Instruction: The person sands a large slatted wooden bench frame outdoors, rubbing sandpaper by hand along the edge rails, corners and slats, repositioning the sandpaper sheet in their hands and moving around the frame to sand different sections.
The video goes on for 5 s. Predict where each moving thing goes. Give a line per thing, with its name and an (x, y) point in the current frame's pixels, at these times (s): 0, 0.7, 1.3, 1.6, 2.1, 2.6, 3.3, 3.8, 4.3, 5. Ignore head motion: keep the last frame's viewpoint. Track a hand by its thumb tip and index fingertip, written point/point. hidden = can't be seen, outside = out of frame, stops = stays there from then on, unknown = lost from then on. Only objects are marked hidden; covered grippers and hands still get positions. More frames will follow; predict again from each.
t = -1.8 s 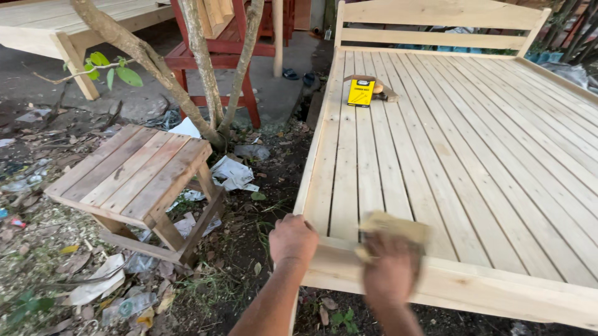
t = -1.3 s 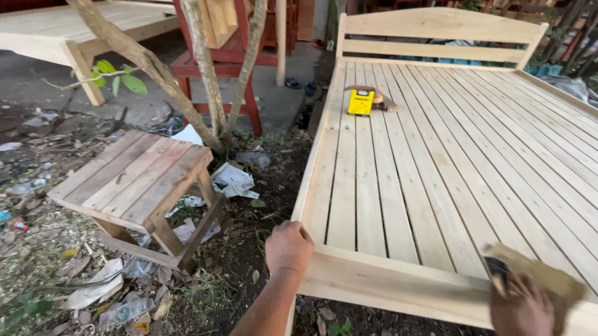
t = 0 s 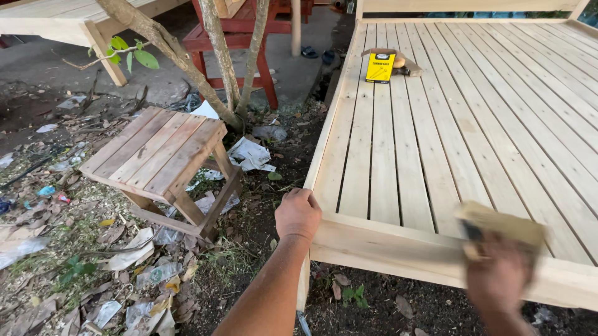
folded tan and black sandpaper sheet: (501, 231) (463, 227) (470, 221) (463, 219) (452, 221) (371, 204) (433, 208) (404, 203) (419, 204) (441, 204)
left hand: (309, 196)/(309, 200) (311, 195)/(311, 199) (320, 191)/(320, 195) (319, 191)/(319, 195) (321, 192)/(320, 196) (323, 191)/(321, 195) (327, 187)/(326, 187) (330, 188)/(330, 186) (336, 188)/(335, 190) (335, 189)/(333, 192)
right hand: (472, 249)/(476, 234) (430, 234)/(437, 220) (434, 229)/(442, 220) (428, 227)/(436, 214) (418, 228)/(424, 216) (355, 224)/(351, 204) (407, 227)/(410, 216) (378, 224)/(384, 209) (412, 234)/(416, 217) (417, 227)/(424, 210)

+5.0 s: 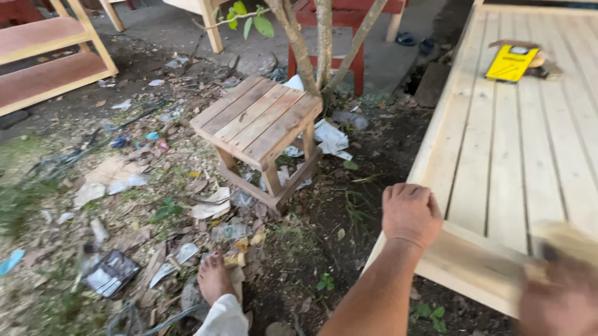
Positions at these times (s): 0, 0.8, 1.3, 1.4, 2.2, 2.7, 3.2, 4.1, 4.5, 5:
folded tan and black sandpaper sheet: (564, 245) (462, 224) outside outside outside outside outside outside (488, 236) (471, 232)
left hand: (431, 197)/(427, 199) (406, 193)/(404, 192) (403, 202)/(392, 206) (401, 204)/(390, 206) (379, 202)/(371, 204) (378, 206)/(374, 205) (387, 203)/(385, 203) (381, 196)/(386, 190) (375, 202)/(381, 200) (393, 208)/(396, 202)
right hand: (520, 263)/(536, 247) (435, 247)/(438, 229) outside (562, 298)/outside (570, 316)/(574, 291) outside outside (584, 293)/outside (477, 281)/(475, 244) (442, 259)/(446, 235)

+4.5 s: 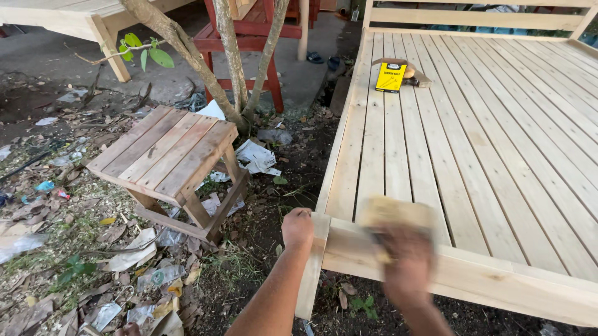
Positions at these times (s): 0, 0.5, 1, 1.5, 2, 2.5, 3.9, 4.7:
folded tan and black sandpaper sheet: (397, 221) (383, 221) (377, 241) (363, 257) (372, 236) (369, 253) (375, 246) (367, 244)
left hand: (304, 210)/(310, 207) (319, 213)/(321, 207) (317, 207)/(319, 210) (317, 204)/(320, 214) (318, 203)/(320, 212) (319, 202)/(321, 212) (318, 200)/(320, 210) (337, 199)/(333, 181)
right hand: (396, 261)/(389, 230) (365, 250)/(364, 228) (340, 253)/(345, 241) (339, 255)/(338, 245) (343, 231)/(345, 232) (342, 251)/(340, 244) (343, 241)/(339, 235) (388, 230)/(384, 212)

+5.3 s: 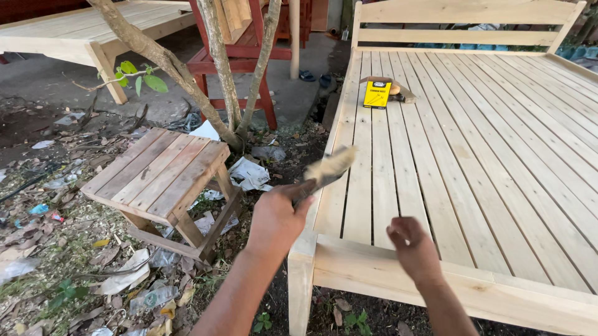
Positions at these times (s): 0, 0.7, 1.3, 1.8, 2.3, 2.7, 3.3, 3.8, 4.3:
folded tan and black sandpaper sheet: (327, 170) (308, 240) (307, 239) (307, 238) (309, 244) (310, 239) (308, 241) (305, 239) (298, 238)
left hand: (313, 206)/(308, 195) (323, 263)/(321, 242) (315, 261)/(312, 239) (313, 265)/(314, 245) (324, 271)/(323, 252) (326, 263)/(327, 243) (323, 267)/(325, 243) (315, 262)/(317, 240) (298, 256)/(297, 255)
right hand: (384, 228)/(382, 223) (374, 231)/(380, 248) stops

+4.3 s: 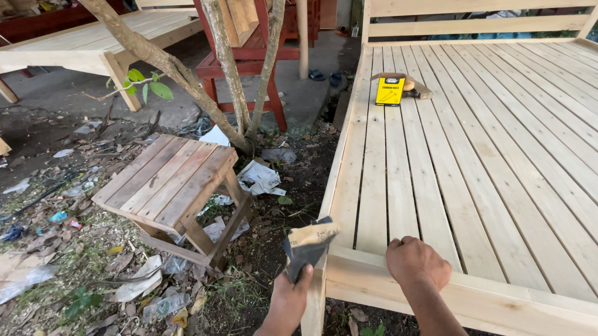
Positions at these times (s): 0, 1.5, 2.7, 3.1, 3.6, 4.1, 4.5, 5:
folded tan and black sandpaper sheet: (309, 245) (314, 236) (315, 226) (307, 224) (306, 225) (309, 226) (307, 235) (309, 232)
left hand: (310, 264)/(309, 262) (336, 264)/(333, 239) (341, 243)/(335, 225) (334, 237)/(327, 225) (331, 237)/(324, 227) (337, 243)/(329, 225) (336, 250)/(327, 230) (335, 248)/(329, 229)

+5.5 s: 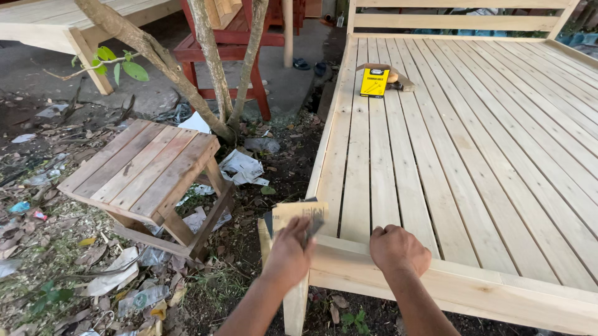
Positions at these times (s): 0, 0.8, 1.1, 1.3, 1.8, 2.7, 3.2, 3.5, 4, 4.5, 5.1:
folded tan and black sandpaper sheet: (294, 222) (277, 238) (284, 217) (284, 230) (284, 231) (314, 227) (368, 234) (338, 224) (279, 204) (307, 185) (315, 185)
left hand: (312, 234)/(302, 220) (281, 247)/(277, 255) (288, 228)/(283, 238) (293, 242)/(287, 237) (296, 245)/(295, 251) (344, 246)/(340, 229) (393, 247)/(375, 266) (358, 240)/(347, 243) (308, 214)/(305, 196) (324, 203)/(319, 193) (334, 206)/(332, 193)
right hand: (382, 229)/(384, 241) (383, 230)/(384, 243) (383, 231)/(383, 246) (383, 230)/(383, 243) (384, 230)/(384, 243) (381, 229)/(381, 239) (406, 232)/(403, 244) (413, 227)/(415, 242) (413, 226)/(415, 241) (383, 206)/(380, 206) (357, 205)/(357, 190)

